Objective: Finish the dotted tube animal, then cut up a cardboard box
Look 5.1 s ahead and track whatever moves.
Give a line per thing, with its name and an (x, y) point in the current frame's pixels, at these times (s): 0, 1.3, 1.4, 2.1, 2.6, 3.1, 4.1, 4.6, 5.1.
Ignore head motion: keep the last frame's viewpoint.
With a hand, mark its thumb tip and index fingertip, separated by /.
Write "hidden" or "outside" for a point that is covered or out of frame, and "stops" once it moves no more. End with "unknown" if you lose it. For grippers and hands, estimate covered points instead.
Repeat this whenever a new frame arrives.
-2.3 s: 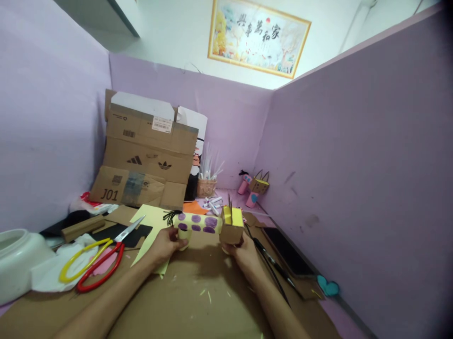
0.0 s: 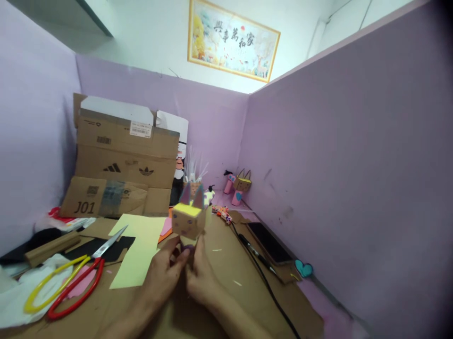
yellow tube animal with purple dots: (194, 213) (194, 227) (191, 230) (184, 229) (197, 225) (192, 232) (193, 231) (174, 222) (180, 222)
right hand: (181, 262)/(190, 228) (209, 244)/(213, 241) (205, 247)/(206, 241) (206, 249)/(204, 243) (209, 241)/(210, 236) (202, 248)/(205, 240) (218, 247)/(219, 219) (224, 259)/(203, 242) (223, 262)/(204, 239)

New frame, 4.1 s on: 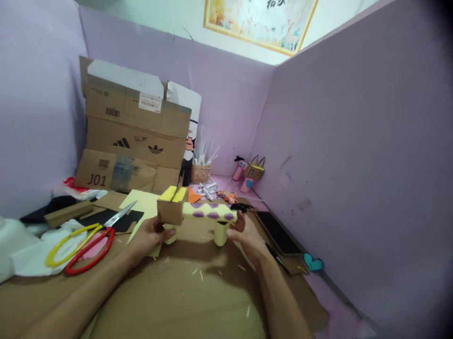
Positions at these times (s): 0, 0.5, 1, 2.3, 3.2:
yellow tube animal with purple dots: (200, 212) (186, 200) (195, 201) (195, 213) (193, 212)
left hand: (177, 230)/(174, 225) (168, 224)/(173, 221) unknown
right hand: (226, 230)/(227, 203) (234, 244)/(211, 224) (232, 246)/(211, 221) (181, 235)/(186, 221) (206, 241)/(204, 232)

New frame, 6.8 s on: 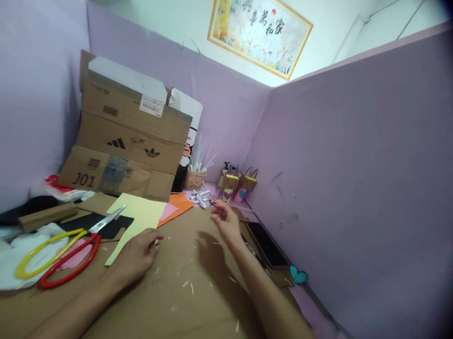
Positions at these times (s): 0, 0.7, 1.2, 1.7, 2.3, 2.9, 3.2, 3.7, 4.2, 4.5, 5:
pale yellow paper sheet: (137, 219) (137, 219) (137, 219) (137, 219) (137, 219) (137, 219) (137, 219) (138, 224) (151, 220) (70, 187) (55, 218)
left hand: (158, 246)/(164, 242) (159, 253)/(167, 251) (160, 256)/(167, 257) (164, 257)/(166, 265) (161, 268)/(166, 272) (161, 269)/(167, 271) (159, 271)/(164, 272) (143, 245)/(131, 238) (128, 230)/(144, 220) (55, 211)/(70, 195) (135, 188)/(143, 176)
right hand: (214, 217)/(214, 208) (198, 245)/(192, 241) (199, 245)/(193, 241) (199, 245)/(194, 242) (199, 245)/(194, 243) stops

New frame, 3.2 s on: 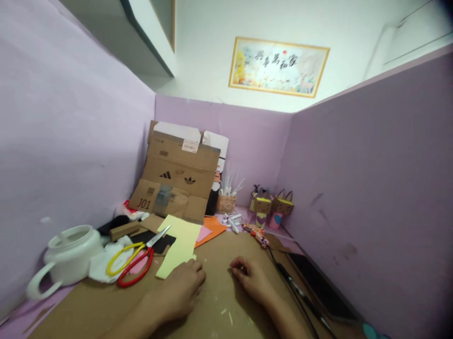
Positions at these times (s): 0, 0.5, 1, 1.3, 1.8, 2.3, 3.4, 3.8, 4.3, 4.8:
pale yellow paper sheet: (180, 240) (180, 241) (190, 238) (139, 207) (128, 230) stops
cardboard piece marked J01: (160, 200) (160, 200) (160, 200) (160, 200) (160, 200) (160, 197) (226, 262) (229, 269) (230, 276) (230, 275)
small folded cardboard piece: (125, 230) (125, 230) (125, 230) hidden hidden hidden hidden hidden (153, 225) (169, 192)
left hand: (199, 287)/(203, 290) (185, 260)/(175, 252) (175, 244)/(185, 236) (133, 223)/(140, 212) (178, 208)/(184, 199) (176, 205)/(188, 188) (190, 272)/(199, 265) (162, 237)/(172, 226) (164, 221)/(163, 220) (166, 187)/(167, 186)
right hand: (235, 270)/(230, 270) (235, 271)/(231, 271) (233, 270)/(230, 272) (233, 271)/(230, 273) (235, 270)/(229, 270) (235, 270)/(228, 269) (236, 260)/(230, 251) (238, 262)/(233, 253) (235, 263)/(231, 258) (234, 262)/(233, 259)

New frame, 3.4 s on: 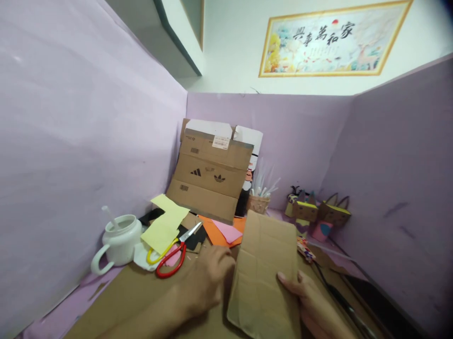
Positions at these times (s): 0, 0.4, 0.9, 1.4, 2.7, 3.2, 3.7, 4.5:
cardboard piece marked J01: (265, 273) (270, 282) (271, 289) (272, 289) (267, 261) (269, 260) (257, 245) (249, 246)
small folded cardboard piece: hidden hidden (186, 219) (201, 189) (278, 288) (279, 286) (281, 277) (284, 264)
left hand: (226, 276)/(235, 271) (195, 233)/(203, 223) (194, 217)/(194, 215) (197, 184)/(198, 183) (252, 259)/(246, 249) (265, 287)/(259, 260) (257, 271)/(252, 254) (249, 264)/(248, 249)
right hand: (279, 274)/(268, 259) (280, 275)/(271, 263) (276, 276)/(269, 267) (276, 275)/(272, 270) (281, 271)/(277, 257) (283, 267)/(278, 256) unknown

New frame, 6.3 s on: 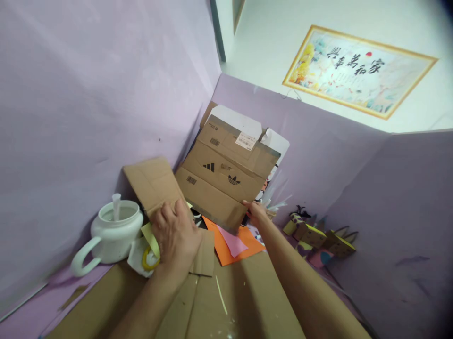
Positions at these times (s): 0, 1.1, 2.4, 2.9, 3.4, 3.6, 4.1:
cardboard piece marked J01: (156, 190) (200, 202) (271, 231) (271, 231) hidden hidden hidden
flattened Adidas cardboard box: (222, 173) outside (442, 258) (281, 254) (228, 233) (255, 238) (272, 264)
left hand: (187, 221)/(179, 203) (194, 214)/(195, 198) (236, 220)/(239, 217) outside/(303, 311) (233, 299)/(227, 276) (237, 287)/(221, 249) (201, 306)/(206, 288)
right hand: (246, 197)/(245, 197) (417, 286)/(417, 275) (380, 313)/(367, 299) outside/(331, 304) (331, 312)/(333, 283) (355, 306)/(314, 282) (320, 306)/(303, 288)

